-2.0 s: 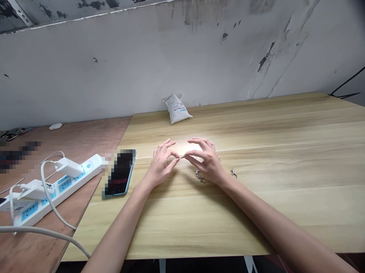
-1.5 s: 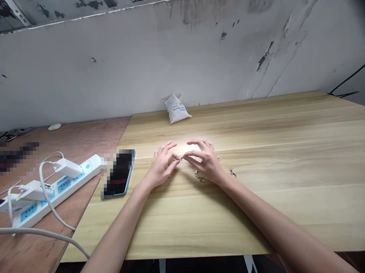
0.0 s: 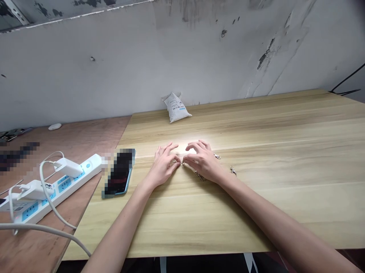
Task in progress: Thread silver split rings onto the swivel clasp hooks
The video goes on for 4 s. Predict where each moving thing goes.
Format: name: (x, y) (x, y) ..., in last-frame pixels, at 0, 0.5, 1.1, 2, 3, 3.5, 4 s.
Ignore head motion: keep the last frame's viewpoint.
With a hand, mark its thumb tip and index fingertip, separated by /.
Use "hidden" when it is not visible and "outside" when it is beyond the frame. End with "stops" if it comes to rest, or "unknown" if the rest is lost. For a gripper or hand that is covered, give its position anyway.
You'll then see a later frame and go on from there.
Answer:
right hand: (185, 159)/(184, 162) (183, 160)/(183, 162) (188, 158)/(188, 163) (189, 158)/(188, 160) (216, 156)/(217, 156) (212, 161)/(212, 163) (202, 159)/(200, 161)

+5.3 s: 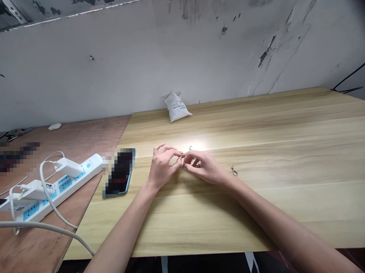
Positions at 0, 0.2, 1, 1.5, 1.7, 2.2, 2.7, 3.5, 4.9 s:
right hand: (187, 166)/(187, 167) (187, 168)/(186, 170) (188, 165)/(186, 167) (188, 161)/(187, 163) (186, 159)/(187, 164) (186, 157)/(184, 161) (189, 153)/(188, 158) (190, 154)/(190, 158) (184, 161)/(182, 162)

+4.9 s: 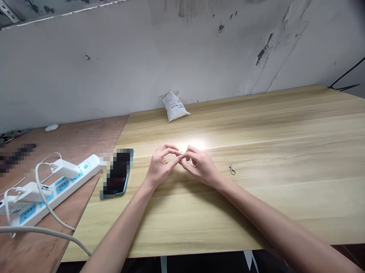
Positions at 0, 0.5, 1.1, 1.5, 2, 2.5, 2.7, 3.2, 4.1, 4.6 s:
silver swivel clasp hook: (182, 156) (184, 156) (182, 155) (183, 156) (182, 157) (195, 145) (195, 145) (193, 145) hidden hidden
left hand: (182, 157)/(181, 158) (182, 158)/(182, 158) (180, 155)/(179, 153) (180, 158)/(181, 157) (178, 153)/(179, 158) (183, 158)/(186, 155) (186, 156)/(187, 157) (184, 153)/(185, 155) (179, 151)/(177, 151) (179, 151)/(178, 152)
right hand: (182, 161)/(180, 162) (184, 158)/(182, 161) (183, 157)/(182, 162) (183, 159)/(180, 164) (184, 160)/(182, 164) (194, 147)/(195, 153) (195, 146)/(196, 152) (193, 147)/(193, 152) (189, 153)/(189, 156) (188, 155)/(185, 157)

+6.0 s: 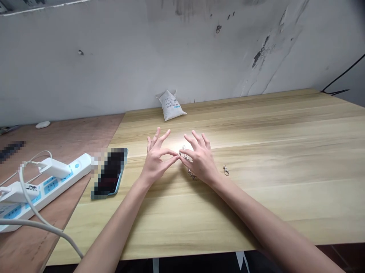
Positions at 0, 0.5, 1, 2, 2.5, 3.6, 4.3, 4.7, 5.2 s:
silver swivel clasp hook: hidden hidden hidden hidden hidden (192, 162) (173, 158) stops
silver split ring: hidden hidden hidden hidden hidden (162, 157) (169, 160) stops
left hand: (179, 156)/(178, 157) (177, 155)/(177, 157) (175, 157)/(174, 158) (158, 160)/(159, 162) (165, 160)/(164, 163) (161, 159)/(162, 161) (167, 161)/(168, 163) stops
right hand: (180, 155)/(181, 154) (183, 157)/(181, 159) (181, 157)/(179, 158) (198, 161)/(199, 166) (188, 155)/(190, 162) (200, 160)/(200, 165) (177, 160)/(178, 163) (179, 160)/(178, 162) (180, 159)/(177, 160)

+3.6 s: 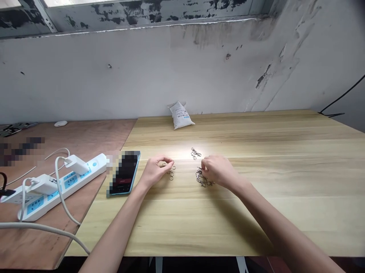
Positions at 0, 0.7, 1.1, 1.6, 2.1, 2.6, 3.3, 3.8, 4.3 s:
silver swivel clasp hook: (200, 168) (184, 164) (184, 165) (185, 166) (182, 168) (183, 168) (183, 170) (185, 167) hidden
silver split ring: (173, 162) (180, 165) (180, 165) (182, 166) (180, 167) (182, 167) (181, 169) (183, 164) hidden
left hand: (173, 163)/(173, 165) (179, 166)/(179, 168) (179, 166)/(179, 166) (179, 167)/(180, 168) (179, 167)/(180, 168) (180, 167)/(181, 167) (181, 169)/(180, 170) (181, 164)/(181, 166) (174, 167)/(174, 169)
right hand: (208, 167)/(208, 172) (188, 165)/(188, 169) (190, 166)/(188, 167) (191, 165)/(187, 166) (181, 171)/(180, 166) (181, 168)/(178, 168) (182, 170)/(180, 170) (186, 168)/(185, 174) (204, 162)/(204, 167)

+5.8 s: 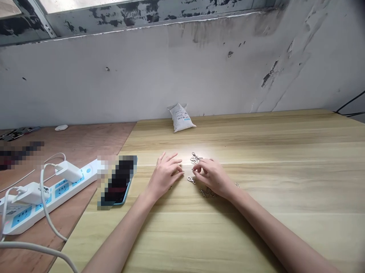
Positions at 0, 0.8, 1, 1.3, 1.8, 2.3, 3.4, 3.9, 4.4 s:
silver swivel clasp hook: (193, 171) (194, 169) (189, 172) (189, 173) (188, 173) (188, 173) (188, 176) (190, 180) (190, 179)
silver split ring: (184, 173) (184, 173) (185, 173) (185, 174) (185, 174) (185, 174) (185, 176) (187, 179) (187, 178)
left hand: (183, 173)/(181, 175) (182, 172)/(182, 174) (183, 172)/(183, 175) (183, 172)/(183, 176) (183, 172)/(183, 176) (182, 172)/(183, 176) (182, 174)/(182, 178) (185, 181)/(185, 183) (186, 180)/(189, 179)

